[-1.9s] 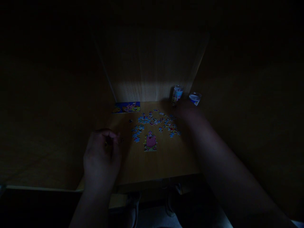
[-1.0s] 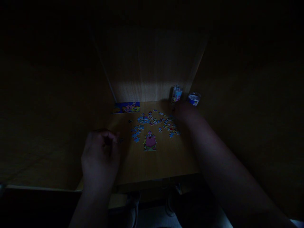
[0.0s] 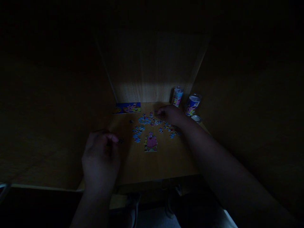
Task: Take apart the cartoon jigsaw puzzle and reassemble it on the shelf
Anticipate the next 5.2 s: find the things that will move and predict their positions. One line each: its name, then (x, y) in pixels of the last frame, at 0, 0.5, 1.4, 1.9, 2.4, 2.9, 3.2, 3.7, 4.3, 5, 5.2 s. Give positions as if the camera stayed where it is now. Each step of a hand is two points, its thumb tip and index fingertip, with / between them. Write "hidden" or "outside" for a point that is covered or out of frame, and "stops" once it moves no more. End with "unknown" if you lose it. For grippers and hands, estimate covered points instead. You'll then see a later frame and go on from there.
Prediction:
small pink and blue jigsaw piece: hidden hidden hidden (157, 125) (157, 127) (156, 128) (153, 135) (154, 137) stops
left hand: (112, 141)/(116, 142) (115, 138)/(116, 139) (138, 147)/(145, 144) (137, 152)/(153, 147) (139, 151)/(153, 147) (139, 151)/(153, 147) (140, 150)/(153, 147) (140, 150)/(153, 147) (141, 151)/(152, 148) (140, 150)/(153, 146) (129, 142)/(132, 138)
right hand: (157, 118)/(157, 118) (156, 118)/(157, 118) (156, 126)/(156, 124) (158, 123)/(155, 125) (158, 129)/(157, 128) (158, 131)/(156, 129) (154, 138)/(153, 136) (151, 138)/(154, 136) (152, 139)/(155, 136) (154, 127)/(156, 128) (157, 116)/(161, 117)

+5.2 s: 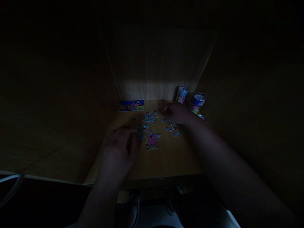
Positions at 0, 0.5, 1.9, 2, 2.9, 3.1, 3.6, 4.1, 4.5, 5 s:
small blue jigsaw piece: (177, 134) (177, 134) (177, 134) (177, 134) (168, 130) (163, 135) (161, 137) (161, 139) (164, 141) (165, 142)
left hand: (133, 139)/(136, 135) (116, 142)/(119, 137) (130, 140)/(130, 138) (131, 139)/(131, 137) (138, 141)/(140, 144) (143, 143)/(148, 144) (147, 149)/(157, 143) (148, 148)/(155, 149) (146, 149)/(152, 151) (147, 148)/(152, 151)
right hand: (161, 113)/(164, 116) (163, 111)/(166, 112) (172, 106)/(174, 108) (172, 105)/(174, 108) (172, 133)/(168, 132) (169, 135)/(168, 137) (167, 137)/(165, 138) (165, 141)/(162, 141) (166, 142)/(163, 142) (168, 141)/(161, 142)

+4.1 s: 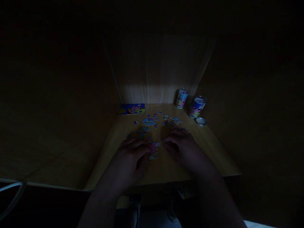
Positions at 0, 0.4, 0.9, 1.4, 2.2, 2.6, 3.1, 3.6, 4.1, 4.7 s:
assembled jigsaw section with pink cartoon character: (153, 149) (152, 150) (153, 150) (153, 150) (153, 149) (158, 155) (161, 158) (162, 158) (161, 158) (158, 156)
small blue jigsaw piece: (161, 143) (164, 145) (166, 146) (165, 146) (167, 145) (169, 143) (166, 146) stops
left hand: (149, 153)/(156, 154) (147, 153)/(153, 155) (148, 153)/(153, 155) (148, 153)/(153, 155) (147, 154)/(154, 155) (151, 159)/(162, 160) (153, 163)/(167, 163) (153, 162)/(168, 163) (153, 162)/(167, 162) (120, 139)/(119, 137)
right hand: (166, 145)/(162, 145) (167, 146)/(164, 146) (169, 145)/(162, 146) (168, 148)/(166, 148) (169, 149)/(168, 147) (170, 143)/(169, 143) (169, 146)/(165, 146) (167, 148)/(166, 150) (174, 138)/(172, 140) (182, 131)/(181, 135)

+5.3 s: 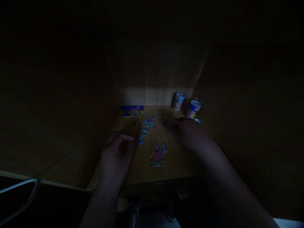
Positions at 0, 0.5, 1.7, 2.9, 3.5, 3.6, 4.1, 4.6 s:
assembled jigsaw section with pink cartoon character: (157, 156) (159, 156) (157, 152) (155, 149) stops
small blue patterned jigsaw piece: hidden hidden (158, 123) (157, 131) (159, 138) stops
left hand: (130, 141)/(133, 142) (153, 157)/(158, 161) (153, 154)/(154, 160) (152, 151)/(154, 157) stops
right hand: (171, 127)/(170, 130) (156, 121)/(158, 121) (160, 124)/(159, 124) (157, 132)/(155, 130) (161, 139)/(160, 138) (161, 140)/(160, 139) (161, 141)/(161, 139) (159, 127)/(158, 129)

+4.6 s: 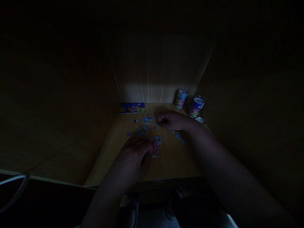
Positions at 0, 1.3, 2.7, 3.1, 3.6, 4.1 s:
small multicolored jigsaw piece: hidden hidden (164, 124) (163, 124) (160, 132) (156, 136)
right hand: (161, 125)/(159, 127) (163, 120)/(159, 120) (163, 120)/(165, 121) (162, 123)/(162, 123) (158, 132)/(158, 130) (160, 140)/(158, 138)

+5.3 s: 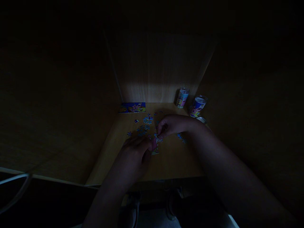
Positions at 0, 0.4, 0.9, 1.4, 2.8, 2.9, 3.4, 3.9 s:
right hand: (160, 141)/(159, 138) (160, 139)/(160, 136) (163, 147)/(162, 138) (162, 147)/(160, 139) (163, 144)/(164, 139) (163, 145)/(163, 139) (162, 143)/(160, 137) (162, 142)/(160, 139)

